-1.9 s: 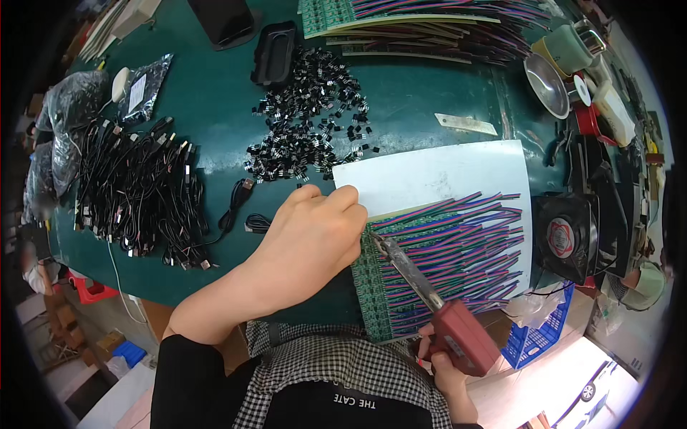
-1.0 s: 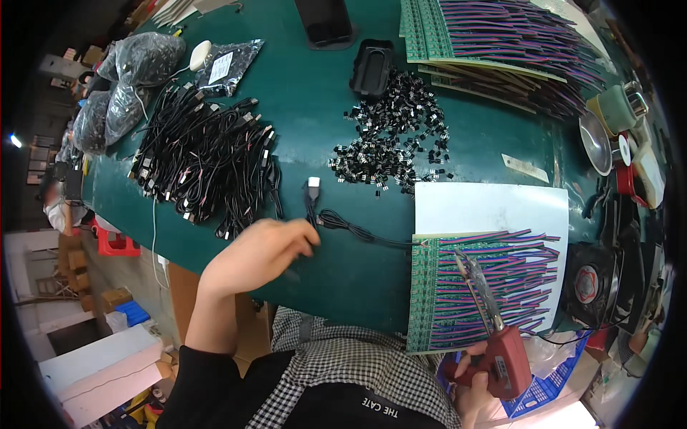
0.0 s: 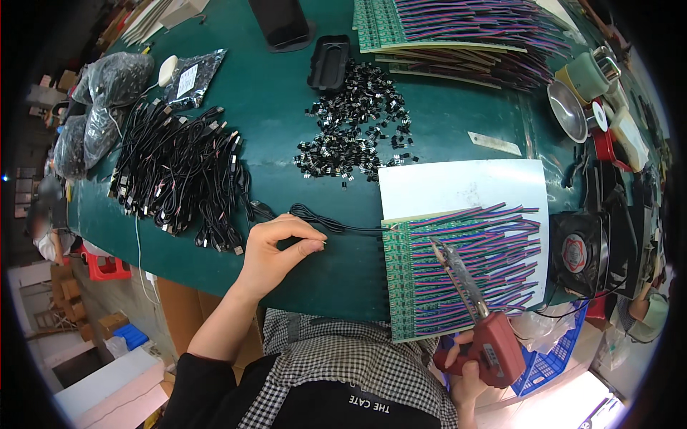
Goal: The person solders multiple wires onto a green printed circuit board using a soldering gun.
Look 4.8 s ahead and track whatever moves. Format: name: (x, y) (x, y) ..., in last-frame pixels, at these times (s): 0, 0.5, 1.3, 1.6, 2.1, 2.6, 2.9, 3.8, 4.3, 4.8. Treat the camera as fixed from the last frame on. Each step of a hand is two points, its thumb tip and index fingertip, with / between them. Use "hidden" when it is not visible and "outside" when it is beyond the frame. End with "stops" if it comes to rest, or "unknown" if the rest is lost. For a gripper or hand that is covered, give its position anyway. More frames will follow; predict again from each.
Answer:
red soldering gun: (488, 330) (477, 329) (465, 325) (462, 323) (467, 324) (475, 331) (467, 331) (487, 331) (490, 326) (479, 329)
black USB cable: (262, 212) (307, 213) (311, 211) (312, 212) (313, 211) (318, 210) (315, 211) (306, 213) (317, 216) (317, 216)
black USB cable: (243, 184) (243, 184) (243, 184) (243, 184) (243, 184) (243, 184) (243, 184) (243, 184) (243, 189) (310, 249)
left hand: (318, 244)/(319, 241) (385, 242)/(383, 234) (387, 234)/(389, 227) (387, 234)/(389, 227) (389, 234)/(387, 228) (387, 247)/(386, 237) (381, 245)/(386, 237) (378, 250)/(386, 238) (253, 254)/(255, 245) (386, 251)/(389, 242)
right hand: (464, 369)/(474, 328) (448, 369)/(461, 328) (428, 356)/(452, 315) (426, 355)/(448, 315) (429, 358)/(451, 320) (442, 366)/(458, 327) (432, 365)/(447, 328) (462, 367)/(465, 329) (466, 364)/(470, 324) (454, 368)/(464, 326)

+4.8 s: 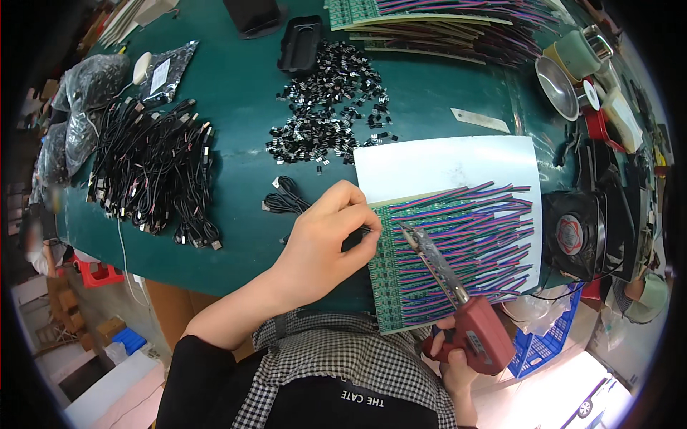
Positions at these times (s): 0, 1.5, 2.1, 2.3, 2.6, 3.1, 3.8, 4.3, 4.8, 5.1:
red soldering gun: (472, 316) (468, 318) (455, 318) (453, 317) (459, 318) (467, 319) (460, 324) (468, 324) (495, 319) (492, 318)
black USB cable: (288, 240) hidden (280, 247) (281, 248) (281, 248) hidden hidden hidden (317, 240) (317, 240)
black USB cable: hidden hidden hidden hidden hidden hidden hidden hidden (207, 172) (233, 219)
left hand: (368, 238)/(371, 229) (360, 239)/(360, 231) (368, 232)/(365, 227) (368, 231)/(365, 227) (368, 231)/(365, 228) (365, 237)/(370, 227) (359, 244)/(372, 233) (356, 242)/(368, 232) (237, 204)/(246, 188) (226, 220)/(239, 189)
right hand: (447, 358)/(456, 314) (441, 361)/(453, 317) (417, 353)/(438, 313) (429, 349)/(433, 327) (426, 351)/(439, 318) (439, 360)/(450, 317) (428, 357)/(443, 319) (438, 358)/(449, 319) (474, 359)/(475, 317) (477, 357)/(475, 316)

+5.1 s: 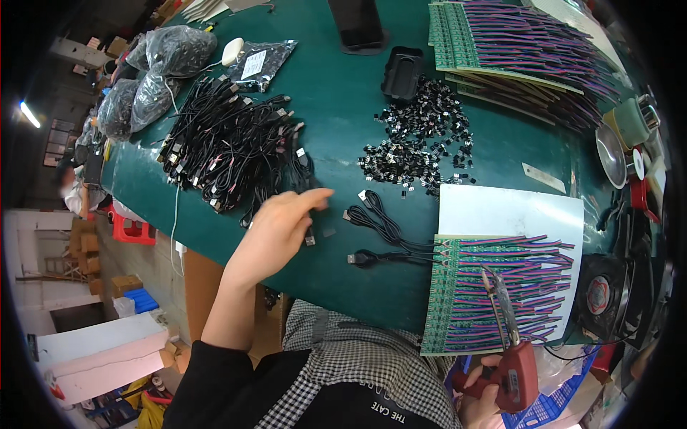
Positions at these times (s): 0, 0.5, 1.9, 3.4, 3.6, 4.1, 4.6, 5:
red soldering gun: (516, 359) (516, 361) (504, 361) (479, 366) (475, 365) (481, 366) (480, 369) (475, 369)
black USB cable: (307, 220) (324, 228) (388, 253) (436, 271) (437, 272) (437, 271) hidden hidden
black USB cable: (304, 174) (304, 167) (348, 236) (359, 227) stops
left hand: (299, 219)/(320, 193) (343, 214)/(352, 204) (417, 265)/(421, 250) (420, 280)/(437, 270) stops
right hand: (496, 392)/(501, 356) (496, 391)/(500, 358) (472, 395)/(484, 356) (437, 386)/(461, 358) (436, 388)/(461, 357) (443, 387)/(466, 356) (442, 391)/(466, 359) (437, 394)/(465, 358)

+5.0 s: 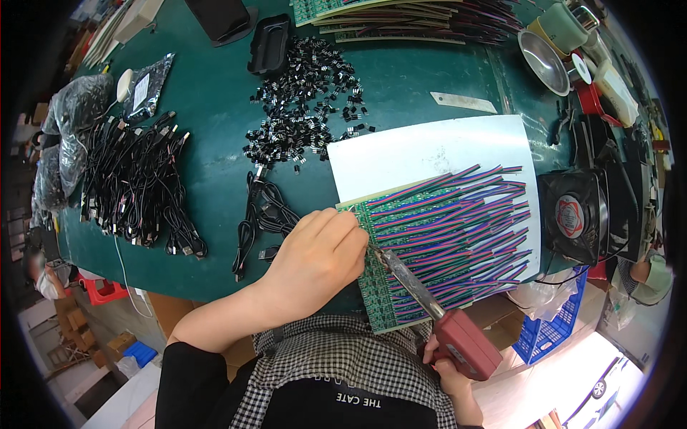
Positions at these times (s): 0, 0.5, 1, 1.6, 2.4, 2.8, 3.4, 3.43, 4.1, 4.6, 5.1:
red soldering gun: (451, 327) (463, 330) (474, 320) (473, 321) (464, 326) (457, 326) (454, 326) (456, 326) (462, 328) (454, 330) (449, 330)
black USB cable: hidden hidden (175, 235) (217, 202) (332, 260) (340, 261) (346, 262) (346, 262) (340, 269) hidden hidden
left hand: (351, 253)/(359, 244) (353, 253)/(358, 245) (319, 219)/(312, 205) (250, 197)/(248, 192) (351, 257)/(348, 250) (355, 255)/(352, 248) (353, 254)/(351, 248) (353, 254)/(351, 248) (355, 259)/(356, 254) stops
right hand: (418, 362)/(435, 318) (431, 365)/(441, 321) (459, 358)/(464, 317) (459, 359)/(464, 316) (439, 370)/(447, 323) (428, 364)/(440, 319) (434, 360)/(435, 322) (441, 360)/(435, 324) (436, 366)/(443, 319) (423, 363)/(434, 326) (419, 366)/(436, 324)

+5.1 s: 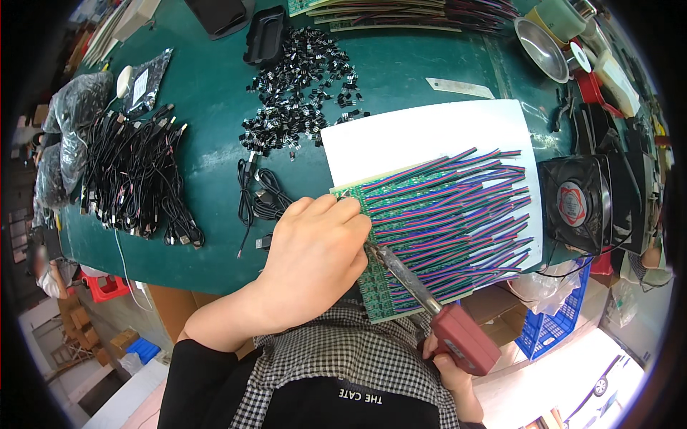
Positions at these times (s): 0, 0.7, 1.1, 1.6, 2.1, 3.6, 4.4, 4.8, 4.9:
red soldering gun: (449, 322) (468, 321) (484, 312) (482, 317) (480, 318) (465, 324) (464, 324) (458, 324) (456, 324)
black USB cable: (246, 202) (246, 202) (246, 202) (240, 195) (328, 234) (355, 239) (267, 273) hidden hidden
black USB cable: hidden (349, 242) (295, 265) stops
left hand: (352, 245)/(350, 245) (342, 253)/(341, 237) (301, 258)/(296, 246) (252, 243)/(254, 236) (326, 237)/(324, 231) (340, 250)/(349, 238) (345, 259)/(353, 246) stops
right hand: (418, 359)/(436, 315) (446, 361)/(447, 315) (469, 353)/(471, 308) (466, 355)/(469, 309) (451, 357)/(456, 319) (438, 365)/(449, 317) (436, 363)/(446, 314) (430, 364)/(440, 316) (429, 362)/(437, 319)

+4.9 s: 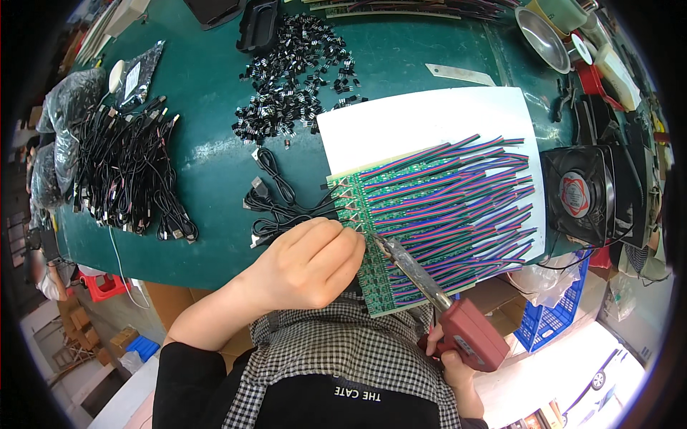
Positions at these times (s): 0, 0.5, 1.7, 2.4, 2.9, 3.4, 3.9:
red soldering gun: (458, 317) (455, 319) (453, 325) (476, 323) (484, 310) (482, 318) (480, 291)
black USB cable: hidden hidden hidden hidden (164, 166) (259, 198) (408, 324)
left hand: (344, 250)/(352, 238) (340, 255)/(345, 243) (343, 258)/(353, 245) (344, 265)/(354, 252) (171, 161)/(164, 183) (254, 209)/(263, 202) (402, 331)/(403, 320)
right hand: (431, 357)/(438, 312) (425, 355)/(438, 313) (426, 362)/(437, 317) (452, 364)/(450, 320) (461, 343)/(451, 311) (455, 352)/(453, 313) (414, 335)/(437, 301)

